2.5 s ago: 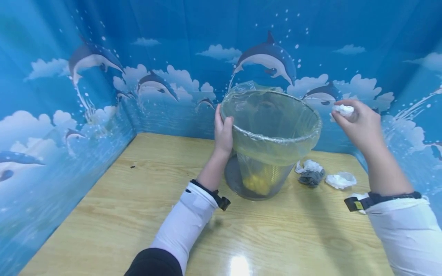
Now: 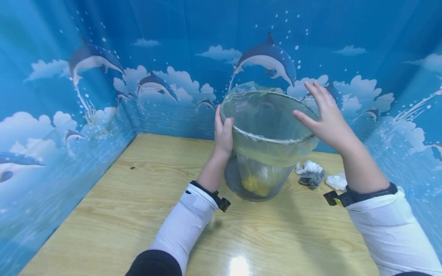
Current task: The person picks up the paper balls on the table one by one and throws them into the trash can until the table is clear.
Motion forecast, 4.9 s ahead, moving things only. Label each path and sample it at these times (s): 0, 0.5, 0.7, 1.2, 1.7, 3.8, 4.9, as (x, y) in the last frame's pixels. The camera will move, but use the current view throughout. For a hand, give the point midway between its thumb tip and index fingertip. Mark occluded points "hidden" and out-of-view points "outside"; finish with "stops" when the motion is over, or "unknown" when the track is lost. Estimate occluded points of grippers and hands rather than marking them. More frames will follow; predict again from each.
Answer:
right hand: (298, 96) (334, 100) (348, 107) (356, 132) (350, 160) unknown

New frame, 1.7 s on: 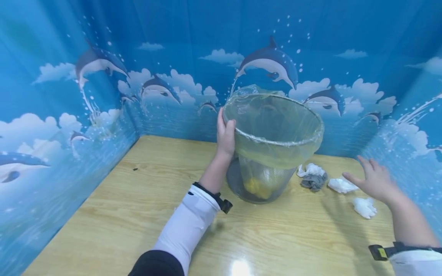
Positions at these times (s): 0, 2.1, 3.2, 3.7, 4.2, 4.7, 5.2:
white crumpled paper ball: (365, 208) hidden hidden hidden (357, 188) (357, 151) (343, 114)

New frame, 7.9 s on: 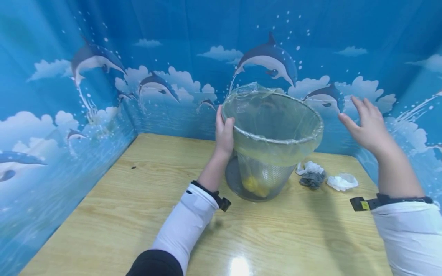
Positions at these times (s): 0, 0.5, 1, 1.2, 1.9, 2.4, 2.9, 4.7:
white crumpled paper ball: (342, 182) (342, 182) (342, 182) (342, 182) (342, 182) (334, 179) (336, 180) (347, 162)
right hand: (348, 103) (354, 124) (348, 143) (344, 150) (329, 171) (329, 176) (331, 179) (341, 160)

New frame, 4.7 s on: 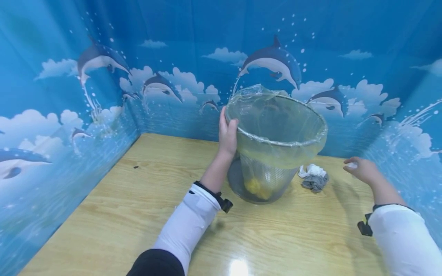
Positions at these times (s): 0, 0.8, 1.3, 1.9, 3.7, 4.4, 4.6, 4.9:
white crumpled paper ball: (352, 166) (351, 126) (330, 115) (302, 119) hidden hidden hidden hidden
right hand: (344, 163) (340, 119) (317, 108) (290, 114) (338, 104) (338, 129) (331, 137) (323, 147)

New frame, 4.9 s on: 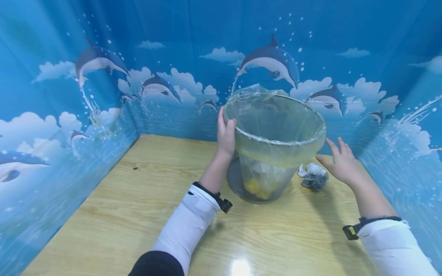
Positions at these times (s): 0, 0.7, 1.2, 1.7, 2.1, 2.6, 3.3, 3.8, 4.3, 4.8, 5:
gray crumpled paper ball: (315, 181) (315, 181) (309, 181) (309, 182) (310, 184) (311, 184) (317, 181) (326, 171) (334, 155) (341, 131) (341, 121)
right hand: (322, 146) (309, 168) (305, 177) (305, 183) (306, 185) (309, 187) (314, 184) (321, 173) (327, 154) (331, 130) (330, 119)

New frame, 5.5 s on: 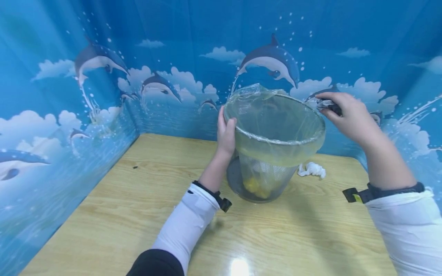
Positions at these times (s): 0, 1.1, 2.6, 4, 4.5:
right hand: (318, 101) (295, 98) (335, 113) (303, 157) (299, 162)

